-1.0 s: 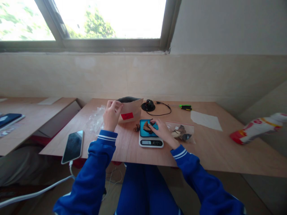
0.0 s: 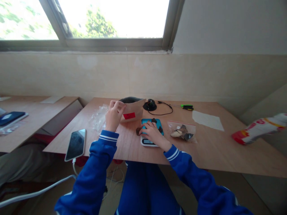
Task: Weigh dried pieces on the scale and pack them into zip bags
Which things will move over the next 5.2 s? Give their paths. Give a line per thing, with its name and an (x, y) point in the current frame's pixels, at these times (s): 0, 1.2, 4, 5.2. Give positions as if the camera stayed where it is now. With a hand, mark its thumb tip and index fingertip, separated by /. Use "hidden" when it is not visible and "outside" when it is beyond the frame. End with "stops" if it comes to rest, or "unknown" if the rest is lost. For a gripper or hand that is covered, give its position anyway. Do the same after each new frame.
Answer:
brown paper pouch with red label: (132, 110) (132, 111) (127, 119) (130, 106)
left hand: (125, 106)/(124, 106) (125, 107)/(124, 106) (129, 128)/(131, 126) (122, 100)/(122, 98)
right hand: (142, 135)/(141, 134) (161, 138)/(153, 137) (129, 121)/(125, 121) (146, 121)/(143, 122)

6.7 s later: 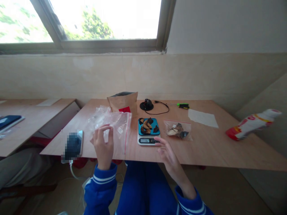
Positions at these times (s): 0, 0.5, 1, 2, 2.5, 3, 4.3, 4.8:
clear zip bag with pink seal: (119, 131) (139, 132) (128, 136) (140, 139) (129, 127) (133, 126) (136, 124) (140, 123)
bunch of dark dried pieces: (147, 130) (147, 130) (147, 130) (148, 131) (148, 131) (151, 133) (140, 123) (144, 130)
left hand: (111, 130)/(111, 128) (146, 145)/(146, 143) (137, 148)/(137, 148) (128, 145)/(128, 151) (128, 128)/(127, 134) (132, 126)/(132, 130) (133, 122)/(136, 124) (132, 121)/(134, 126)
right hand: (158, 150)/(156, 139) (149, 142)/(143, 134) (141, 149)/(137, 136) (153, 136)/(147, 133) (148, 130)/(150, 125) (154, 131)/(151, 129) (141, 115)/(139, 113) (150, 123)/(147, 123)

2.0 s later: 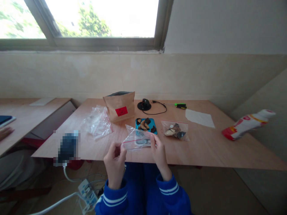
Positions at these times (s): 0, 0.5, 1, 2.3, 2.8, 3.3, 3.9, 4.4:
clear zip bag with pink seal: (137, 140) (126, 128) (130, 126) (133, 125) (137, 124) (140, 128) (138, 128) (131, 138)
bunch of dark dried pieces: (145, 131) (145, 131) (148, 133) (137, 124) (141, 130) (145, 134) (145, 133) (132, 144)
left hand: (125, 147)/(125, 152) (125, 129)/(124, 135) (129, 126)/(129, 131) (130, 123)/(133, 125) (129, 122)/(131, 127) (132, 120)/(134, 122) (126, 123)/(130, 123) (114, 124)/(119, 122)
right hand: (150, 136)/(145, 134) (145, 131)/(148, 125) (152, 131)/(148, 130) (138, 116)/(136, 114) (147, 124)/(145, 123) (149, 123)/(145, 121) (155, 125)/(148, 128) (143, 125)/(143, 122)

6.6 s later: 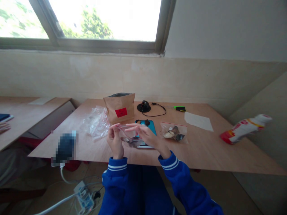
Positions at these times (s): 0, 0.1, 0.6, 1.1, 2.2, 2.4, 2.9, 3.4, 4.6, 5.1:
clear zip bag with pink seal: (128, 136) (125, 138) (126, 136) (133, 138) (129, 136) (129, 136) (132, 137) (131, 136) (149, 146) (149, 147)
bunch of dark dried pieces: (133, 143) (129, 143) (130, 143) (137, 144) (130, 143) (131, 142) (135, 143) (138, 139) (158, 148) (158, 150)
small dark dried piece: (147, 122) hidden hidden hidden (147, 122) (147, 122) (134, 126) hidden hidden hidden
left hand: (115, 127)/(119, 126) (112, 126)/(117, 126) (107, 125)/(111, 124) (116, 125)/(119, 125) (112, 127)/(115, 126) (113, 128)/(115, 126) (113, 128)/(116, 127) (111, 129)/(113, 126) (130, 136)/(132, 141) (136, 140)/(135, 144)
right hand: (137, 126)/(128, 130) (141, 120)/(135, 121) (135, 124)/(136, 120) (136, 113)/(133, 120) (145, 121)/(144, 119) (147, 123)/(145, 121) (136, 126)/(136, 124) (144, 135)/(142, 134) (166, 139)/(163, 139) (164, 139)/(160, 141)

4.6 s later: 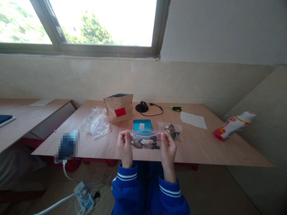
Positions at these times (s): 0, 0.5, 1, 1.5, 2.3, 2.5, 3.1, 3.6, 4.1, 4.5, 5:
clear zip bag with pink seal: (145, 140) (145, 142) (145, 143) (148, 146) (142, 140) (142, 140) (142, 140) (140, 140) (141, 140) (168, 129) (171, 128)
bunch of dark dried pieces: (153, 142) (154, 144) (153, 147) hidden hidden hidden hidden (147, 142) (150, 142) (174, 135) (176, 133)
tan dried slices: (146, 142) (149, 144) (148, 146) (152, 147) hidden hidden hidden (143, 141) (143, 141) (168, 131) (169, 129)
left hand: (128, 132)/(130, 136) (133, 135)/(133, 139) (133, 136)/(134, 139) (138, 140)/(138, 138) (139, 134)/(138, 133) (140, 134)/(139, 133) (134, 132)/(137, 134) (123, 129)/(129, 135) (122, 130)/(128, 133) (129, 134)/(134, 133) (126, 137)/(132, 137)
right hand: (161, 134)/(158, 135) (159, 135)/(156, 136) (154, 139)/(153, 138) (156, 139)/(155, 138) (149, 131)/(147, 134) (144, 133)/(143, 135) (147, 131)/(144, 134) (149, 132)/(146, 135) (152, 137)/(148, 133) (176, 125)/(172, 128) (180, 124)/(188, 120)

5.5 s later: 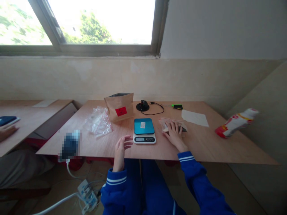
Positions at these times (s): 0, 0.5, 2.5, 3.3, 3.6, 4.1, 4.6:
brown paper pouch with red label: (120, 107) (120, 107) (120, 121) (121, 120) (119, 121) (119, 118) (122, 115)
dark dried chunk: hidden hidden hidden hidden (122, 125) (129, 112) (143, 117)
left hand: (125, 137)/(130, 137) (120, 110)/(117, 101) (127, 131)/(126, 128) (125, 131)/(121, 127) (125, 130)/(118, 125) (124, 123)/(120, 118) (122, 117)/(120, 116)
right hand: (164, 131)/(165, 122) (161, 130)/(162, 119) (123, 128)/(118, 125) (123, 126)/(119, 127) (125, 128)/(120, 125) (130, 118)/(126, 109) (142, 119)/(142, 115)

